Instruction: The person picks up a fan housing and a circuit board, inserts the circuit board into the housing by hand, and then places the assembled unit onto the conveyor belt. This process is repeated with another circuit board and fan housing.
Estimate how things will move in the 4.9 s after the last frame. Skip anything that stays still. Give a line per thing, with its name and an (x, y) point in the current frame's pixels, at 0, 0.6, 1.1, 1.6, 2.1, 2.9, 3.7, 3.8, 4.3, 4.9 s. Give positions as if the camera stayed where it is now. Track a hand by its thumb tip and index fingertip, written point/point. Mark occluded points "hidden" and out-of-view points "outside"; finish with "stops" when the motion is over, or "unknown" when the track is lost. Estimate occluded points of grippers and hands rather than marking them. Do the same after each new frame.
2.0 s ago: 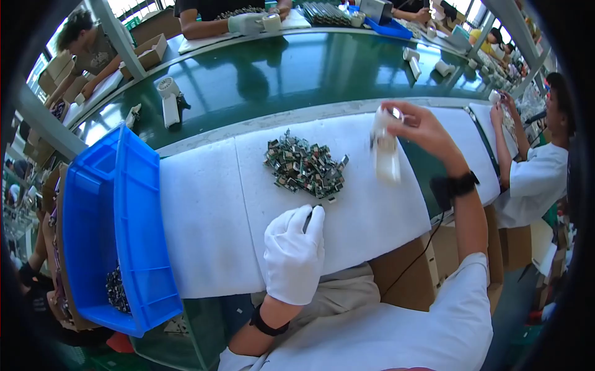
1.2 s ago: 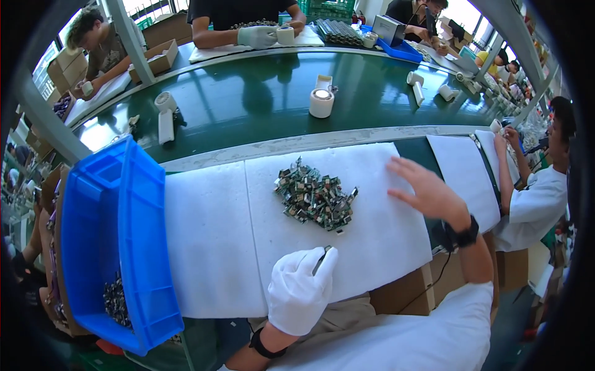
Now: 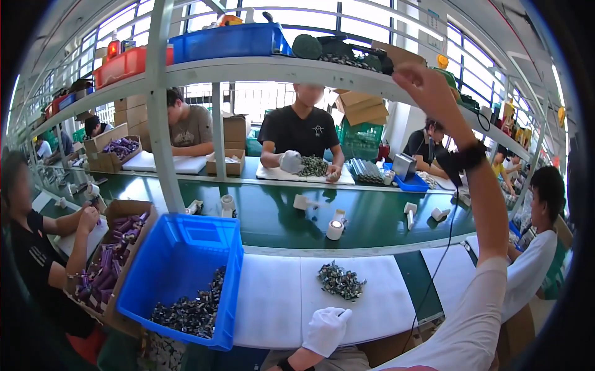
black smartphone: hidden (319, 42) (324, 39) (309, 30) (317, 35) (325, 42) (324, 43) (323, 43) (325, 42) (320, 41)
right hand: (394, 79)/(398, 70) (320, 31)/(316, 33) (323, 34)/(328, 28) (319, 42)/(317, 9) (331, 48)/(333, 17) (328, 53)/(348, 33) (328, 56)/(343, 41) (327, 55)/(342, 40) (327, 55)/(341, 32) (324, 55)/(332, 30)

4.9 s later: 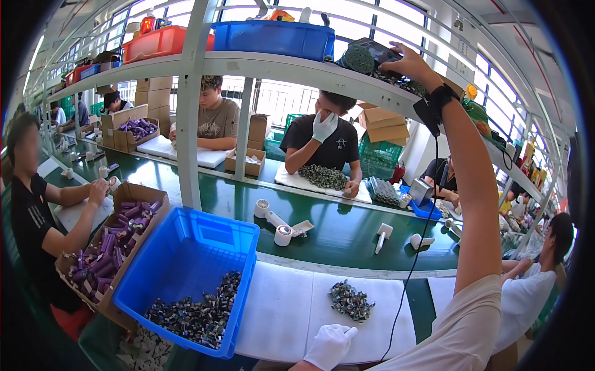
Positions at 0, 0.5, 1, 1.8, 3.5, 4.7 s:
cream handheld fan housing: (421, 241) (421, 241) (421, 241) (421, 241) (421, 241) (408, 281)
left hand: (351, 336)/(353, 332) (352, 337)/(355, 335) (351, 337)/(355, 332) (354, 336)/(356, 331) (347, 334)/(352, 329) (344, 352)/(359, 338)
right hand: (381, 69)/(389, 44) (386, 68)/(389, 30) (389, 68)/(390, 28) (380, 59)/(390, 33) (454, 177)/(449, 158) (420, 292)/(421, 287)

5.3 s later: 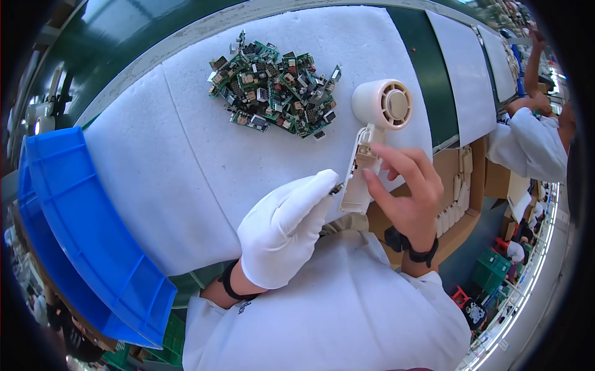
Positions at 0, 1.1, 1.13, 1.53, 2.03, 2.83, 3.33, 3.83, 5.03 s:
cream handheld fan housing: (372, 139) (363, 160) (362, 160) (362, 159) (364, 160) (360, 165) (359, 161) (363, 162) (357, 167)
small green circuit board: (336, 189) (333, 170) (336, 172) (344, 177) (346, 179) (348, 181) (345, 172) (346, 177) (337, 172)
left hand: (325, 201)/(332, 176) (321, 184)/(325, 155) (323, 185)/(327, 156) (330, 190)/(338, 164) (332, 193)/(340, 169) (330, 204)/(348, 172) (329, 191)/(342, 162) (330, 190)/(338, 166) (327, 190)/(328, 162)
right hand: (363, 182)/(370, 158) (356, 172)/(355, 169) (356, 173)/(355, 170) (357, 181)/(359, 172) (358, 182)/(359, 174) (353, 187)/(354, 179) (355, 181)/(353, 171) (352, 189)/(363, 160) (353, 210)/(353, 207)

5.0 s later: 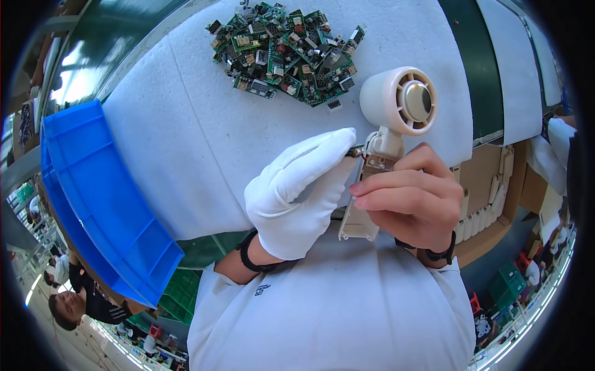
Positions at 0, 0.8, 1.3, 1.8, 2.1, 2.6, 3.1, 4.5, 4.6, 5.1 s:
cream handheld fan housing: (383, 148) (389, 145) (391, 143) (384, 141) (383, 138) (425, 61) outside outside outside hidden
cream handheld fan housing: hidden hidden hidden hidden hidden outside outside (435, 132) (438, 127) (422, 117)
small green circuit board: (354, 151) (370, 154) (376, 158) (367, 151) (373, 151) outside outside outside hidden hidden
small green circuit board: hidden hidden hidden hidden hidden hidden hidden (310, 193) (311, 190) (323, 189)
left hand: (343, 170)/(344, 138) (350, 170)/(358, 144) (348, 186)/(369, 156) (348, 180)/(363, 153) (326, 160)/(329, 128) (280, 118)/(267, 95) (328, 174)/(340, 157) (297, 193)/(315, 166) (300, 191)/(314, 157) (325, 194)/(332, 158)
right hand: (369, 197)/(366, 195) (384, 161)/(401, 147) (377, 173)/(405, 158) (367, 174)/(400, 151) (384, 155)/(412, 115) (432, 39)/outside unknown

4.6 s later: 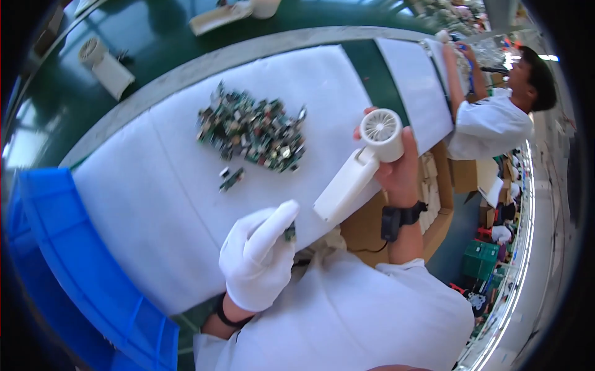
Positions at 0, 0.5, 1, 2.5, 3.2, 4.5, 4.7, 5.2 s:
cream handheld fan housing: (363, 161) (349, 158) (343, 164) (333, 163) (328, 191) (332, 191) stops
small green circuit board: (290, 231) (299, 227) (288, 256) (298, 256) (305, 198) (316, 205) (314, 205) (324, 205)
left hand: (278, 238)/(290, 204) (299, 233)/(302, 201) (302, 235)/(318, 214) (311, 238)/(327, 216) (297, 213)/(297, 185) (306, 218)/(311, 192) (307, 218)/(311, 193) (308, 220)/(322, 193)
right hand: (411, 124)/(364, 112) (399, 125)/(352, 107) (365, 148)/(361, 112) (320, 171)/(319, 164) (320, 207)/(317, 200) (330, 204)/(332, 195) (328, 207)/(330, 199) (330, 215)/(330, 202)

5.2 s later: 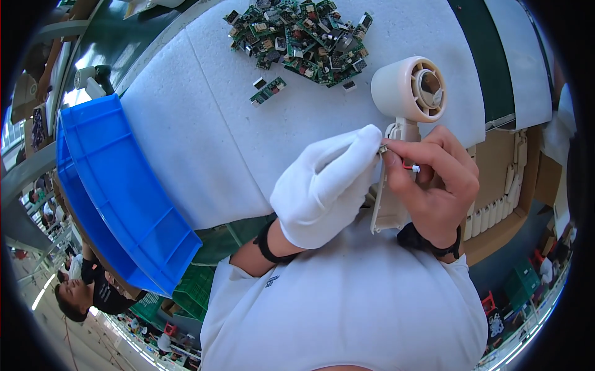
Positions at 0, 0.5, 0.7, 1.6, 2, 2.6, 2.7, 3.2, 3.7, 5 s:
cream handheld fan housing: (402, 137) (402, 138) (398, 134) (399, 134) (398, 137) (405, 140) (401, 137) (396, 139) (397, 135) outside
small green circuit board: (382, 149) (388, 149) (381, 141) (372, 140) (376, 143) (369, 156) (363, 154) (366, 153) (371, 150) outside
left hand: (360, 163)/(378, 132) (374, 174)/(396, 138) (370, 155)/(385, 121) (360, 155)/(366, 121) (362, 157)/(368, 124) (360, 162)/(365, 137) (356, 165)/(361, 142) (352, 165)/(361, 141) (356, 167)/(365, 142) (303, 136)/(301, 110)
right hand: (388, 164)/(391, 147) (384, 170)/(389, 148) (379, 167)/(385, 142) (386, 171)/(387, 152) (398, 148)/(399, 131) (390, 155)/(394, 135) (386, 155)/(393, 136) (379, 166)/(390, 161) (375, 165)/(392, 167) outside

